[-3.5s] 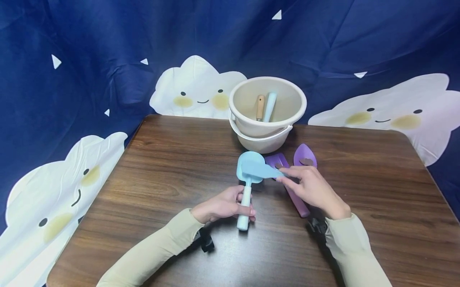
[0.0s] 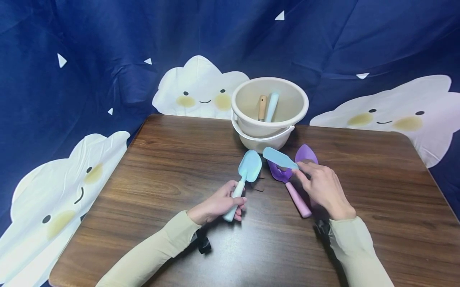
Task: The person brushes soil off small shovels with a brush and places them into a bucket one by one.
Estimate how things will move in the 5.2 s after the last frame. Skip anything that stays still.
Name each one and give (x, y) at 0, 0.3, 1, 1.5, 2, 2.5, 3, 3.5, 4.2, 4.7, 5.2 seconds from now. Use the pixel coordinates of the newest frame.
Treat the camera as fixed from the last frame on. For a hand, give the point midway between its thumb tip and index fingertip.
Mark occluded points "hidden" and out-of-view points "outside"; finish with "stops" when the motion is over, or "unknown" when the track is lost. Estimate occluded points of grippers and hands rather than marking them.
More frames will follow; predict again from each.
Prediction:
light blue shovel with pale handle: (242, 183) (239, 180) (245, 184) (250, 186) stops
light blue brush: (285, 162) (287, 161) (280, 162) (258, 177) (266, 167) (272, 162) (263, 177) (277, 164) (275, 169) (272, 178) (279, 159)
left hand: (250, 196) (247, 190) (252, 199) (259, 206) (257, 211) (259, 210) (259, 205) (261, 208) stops
right hand: (300, 168) (302, 167) (295, 170) (272, 181) (280, 172) (287, 168) (280, 181) (293, 170) (291, 175) (286, 181) (293, 166)

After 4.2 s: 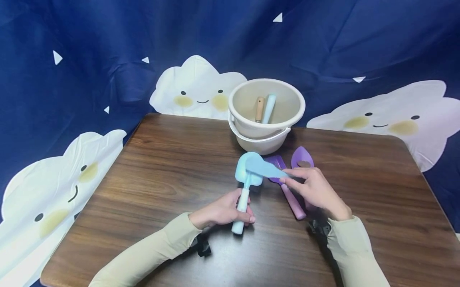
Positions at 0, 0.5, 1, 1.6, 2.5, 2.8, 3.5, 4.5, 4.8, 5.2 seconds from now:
light blue shovel with pale handle: (246, 189) (247, 189) (246, 189) (244, 189) (246, 192) (243, 186) (240, 187) (239, 152) (244, 135) (249, 132)
light blue brush: (271, 171) (267, 179) (275, 160) (253, 179) (271, 158) (263, 169) (267, 174) (277, 167) stops
left hand: (258, 211) (258, 213) (255, 213) (255, 210) (251, 215) (252, 206) (248, 209) (250, 166) (255, 141) (258, 132)
right hand: (286, 177) (282, 182) (289, 167) (270, 184) (284, 166) (280, 175) (280, 177) (292, 174) stops

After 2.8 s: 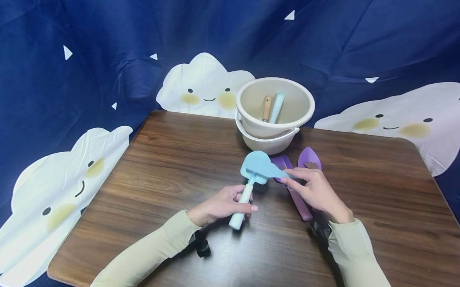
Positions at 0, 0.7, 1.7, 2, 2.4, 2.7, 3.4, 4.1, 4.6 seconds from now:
light blue shovel with pale handle: (249, 186) (247, 187) (246, 151) (251, 135) (257, 131) (257, 124) (272, 108) stops
light blue brush: (270, 170) (274, 175) (285, 168) (284, 167) (284, 167) (284, 166) (287, 166) (296, 164) (303, 165)
left hand: (259, 206) (255, 210) (258, 166) (263, 140) (267, 131) (266, 125) (264, 125) (268, 172) (294, 203)
right hand: (287, 176) (288, 178) (300, 175) (299, 173) (298, 174) (298, 174) (301, 173) (310, 172) (318, 175)

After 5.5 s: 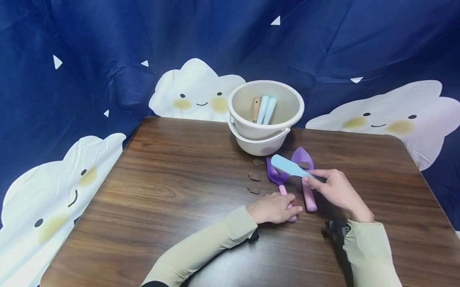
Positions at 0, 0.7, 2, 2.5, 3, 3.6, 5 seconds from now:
light blue brush: (294, 169) (294, 167) (288, 165) (283, 168) (272, 170) (252, 183) (251, 170)
square purple shovel with pink handle: (282, 187) (279, 185) (267, 195) (254, 197) (242, 198) (239, 194) (237, 195)
brown soil clump: (279, 171) (283, 172) (275, 179) (260, 178) (248, 179) (242, 171) hidden
left hand: (302, 208) (284, 198) (274, 215) (261, 217) (251, 219) stops
right hand: (309, 176) (308, 175) (302, 173) (299, 175) (288, 178) (267, 185) (265, 171)

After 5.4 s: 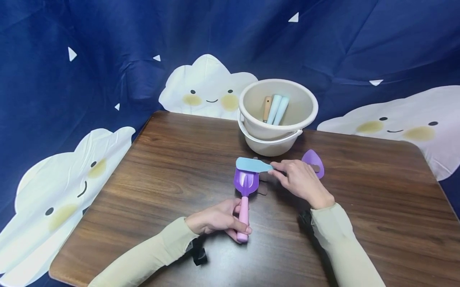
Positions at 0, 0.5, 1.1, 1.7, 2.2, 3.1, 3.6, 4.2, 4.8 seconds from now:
light blue brush: (259, 166) (262, 156) (257, 181) (266, 163) (259, 178) (266, 164) (267, 166) (264, 175) (269, 166)
right hand: (274, 168) (279, 162) (272, 183) (281, 167) (274, 183) (281, 169) (283, 173) (281, 178) (284, 173)

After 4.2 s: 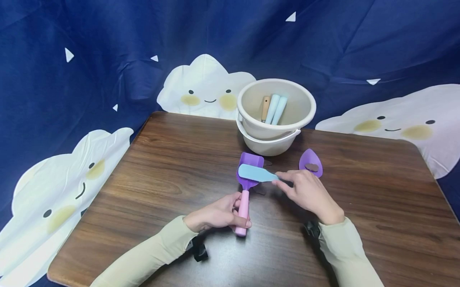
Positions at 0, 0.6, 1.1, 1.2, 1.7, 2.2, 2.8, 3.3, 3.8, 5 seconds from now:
light blue brush: (262, 175) (267, 166) (267, 178) (267, 176) (273, 160) (260, 178) (265, 167) (268, 163) (264, 177) (263, 180)
right hand: (280, 178) (283, 173) (284, 182) (285, 179) (289, 168) (278, 182) (282, 172) (283, 170) (281, 181) (281, 181)

